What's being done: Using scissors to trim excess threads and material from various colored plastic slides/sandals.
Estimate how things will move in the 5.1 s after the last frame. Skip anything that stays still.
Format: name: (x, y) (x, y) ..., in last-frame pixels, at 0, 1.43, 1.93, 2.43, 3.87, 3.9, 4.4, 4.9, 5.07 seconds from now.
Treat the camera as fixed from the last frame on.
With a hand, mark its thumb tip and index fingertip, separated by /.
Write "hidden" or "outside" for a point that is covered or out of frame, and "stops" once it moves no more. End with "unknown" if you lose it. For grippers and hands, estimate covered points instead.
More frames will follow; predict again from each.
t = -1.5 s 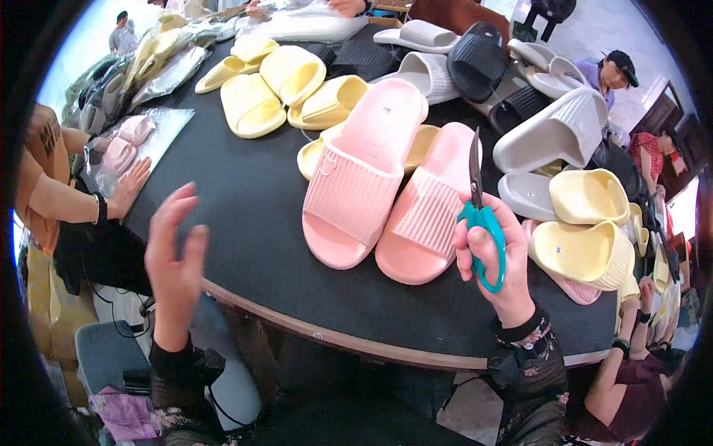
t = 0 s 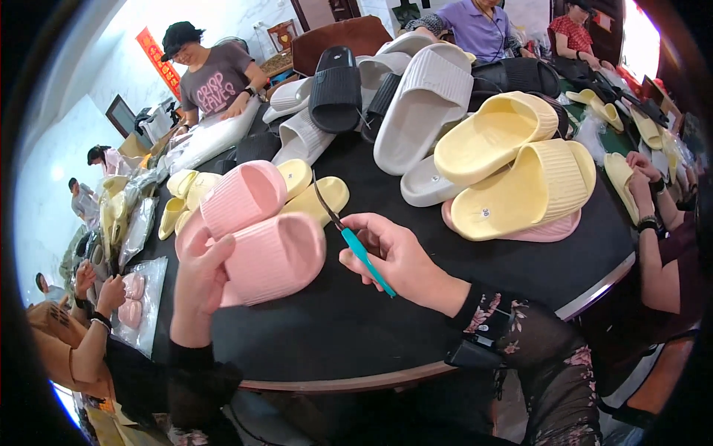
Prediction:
teal-handled scissors: (351, 237) (350, 255) (349, 248) (348, 239) (360, 226) (360, 227) (363, 223) (352, 246) (352, 251)
pair of pink slides: (254, 232) (271, 215) (278, 214) (286, 219) (294, 219) (295, 219) (294, 219) (268, 208) (270, 209)
left hand: (234, 236)/(238, 218) (263, 245)/(243, 207) (269, 253)/(253, 212) (277, 259)/(273, 218) (285, 267)/(284, 231) (285, 268)/(284, 231) (284, 265)/(284, 231) (248, 240)/(236, 206) (251, 242)/(238, 206)
right hand: (344, 255)/(342, 224) (356, 272)/(351, 238) (353, 269)/(351, 233) (352, 260)/(347, 217) (360, 246)/(359, 205) (360, 246)/(359, 205) (359, 242)/(362, 204) (357, 267)/(354, 231) (357, 271)/(353, 236)

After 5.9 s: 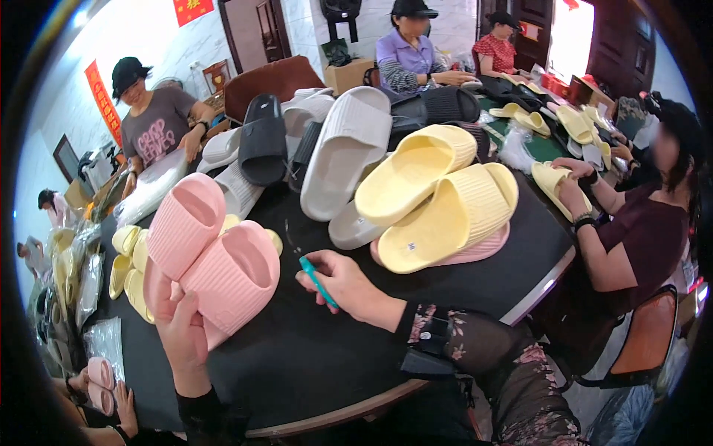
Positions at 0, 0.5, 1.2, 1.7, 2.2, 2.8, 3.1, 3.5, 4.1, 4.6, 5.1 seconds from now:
pair of pink slides: (209, 254) (319, 107) (388, 141) stops
pair of pink slides: (100, 385) (100, 385) (100, 385) (100, 385) (100, 385) (221, 242) (218, 226) (211, 209) (181, 211) (190, 278) (195, 283)
left hand: (194, 293)/(173, 253) (306, 109)/(297, 79) (312, 173)/(300, 147) (215, 303)/(206, 284) (202, 289)/(196, 276) (244, 229)/(248, 216) (223, 214)/(221, 209) (207, 211)/(203, 205) (199, 202)/(184, 205) (182, 230)/(176, 247) (187, 285)/(181, 292)
right hand: (298, 274)/(304, 262) (291, 276)/(294, 267) (305, 274)/(307, 270) (303, 283)/(304, 277) (303, 278)/(305, 271) (299, 284)/(302, 274) (300, 284)/(302, 273) (300, 289)/(302, 277) stops

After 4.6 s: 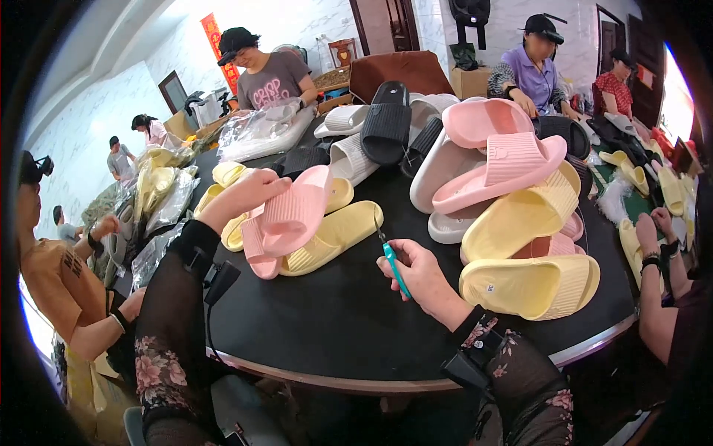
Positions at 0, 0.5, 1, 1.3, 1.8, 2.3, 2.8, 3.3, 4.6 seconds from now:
teal-handled scissors: (389, 252) (388, 254) (381, 255) (363, 267) (369, 264) (369, 279) (370, 269) (373, 262) (397, 267)
pair of pink slides: (284, 220) (286, 226) (291, 237) (309, 249) (300, 227) (293, 223) (312, 234) (319, 243) (286, 244)
left hand: (290, 178)/(278, 191) (277, 225)/(268, 231) (275, 216)/(275, 230) (299, 233)/(311, 234) (304, 229)/(298, 195) (292, 239)/(285, 207) (309, 256)/(309, 221) (321, 280)/(326, 243) (333, 269)/(336, 239)
right hand: (379, 261)/(385, 248) (377, 263)/(383, 251) (373, 266)/(377, 246) (361, 280)/(365, 252) (370, 276)/(372, 249) (368, 294)/(372, 266) (368, 288)/(372, 254) (371, 284)/(376, 251) (384, 281)/(393, 255)

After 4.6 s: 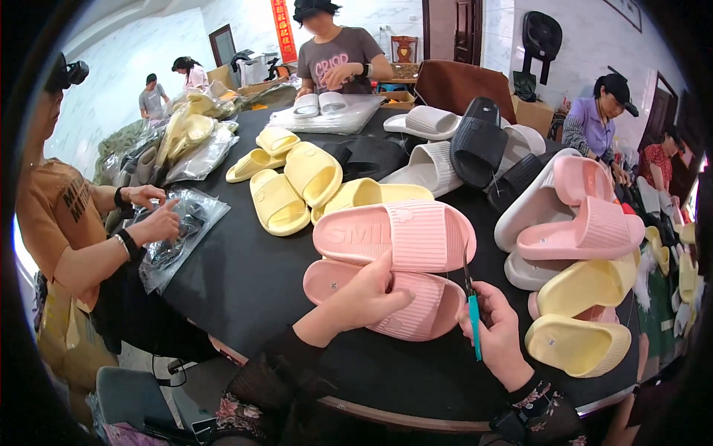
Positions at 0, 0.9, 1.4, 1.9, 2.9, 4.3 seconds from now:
teal-handled scissors: (472, 303) (471, 303) (464, 292) (483, 281) hidden (481, 284)
pair of pink slides: (392, 268) (393, 268) (398, 263) (406, 236) (631, 230) (605, 239)
pair of yellow slides: (370, 195) (370, 195) (370, 195) (370, 195) (370, 195) (398, 234)
left hand: (411, 294)/(416, 259) (407, 291)/(409, 253) (391, 285)/(395, 243) (383, 253)/(393, 213) (618, 213)/(628, 194) (360, 224)/(359, 215)
right hand: (457, 316)/(468, 289) (457, 315)/(468, 287) (454, 305)/(466, 277) (479, 282)/(472, 276) (481, 286)/(474, 282) (475, 283)/(467, 283)

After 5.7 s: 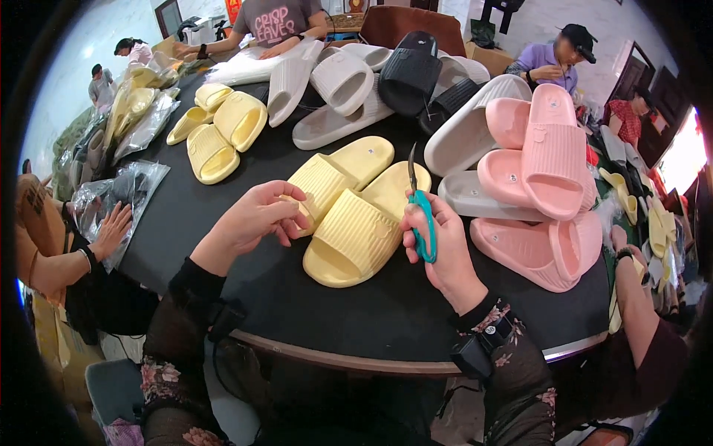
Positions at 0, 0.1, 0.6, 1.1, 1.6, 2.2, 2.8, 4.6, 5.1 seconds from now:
left hand: (301, 204)/(304, 199) (296, 206)/(299, 202) outside unknown

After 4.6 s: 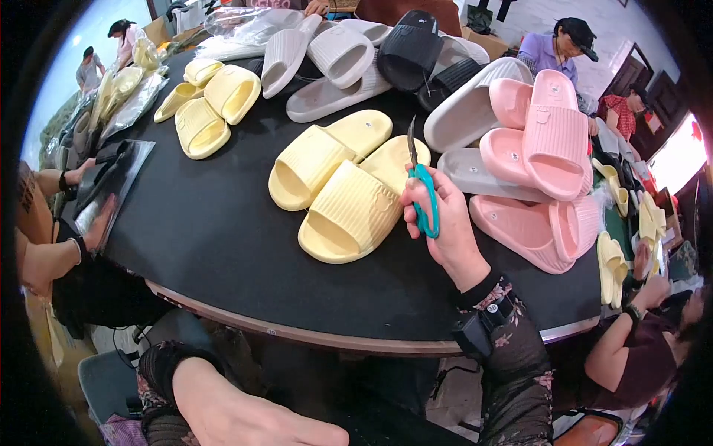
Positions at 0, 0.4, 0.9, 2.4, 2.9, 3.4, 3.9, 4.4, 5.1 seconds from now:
teal-handled scissors: (420, 177) (420, 179) (421, 178) (418, 178) (412, 180) (412, 179) (416, 178) (411, 180) (389, 196)
pair of light gray slides: (316, 55) (316, 55) (316, 55) (316, 55) (316, 55) (316, 55) (326, 61) (345, 135) (355, 141)
right hand: (410, 183)/(407, 171) (410, 184)/(407, 171) (412, 183)/(408, 172) (409, 186)/(407, 171) (404, 186)/(404, 172) (404, 188)/(402, 174) (395, 188)/(394, 172) (408, 191)/(397, 170) (398, 205)/(367, 187)

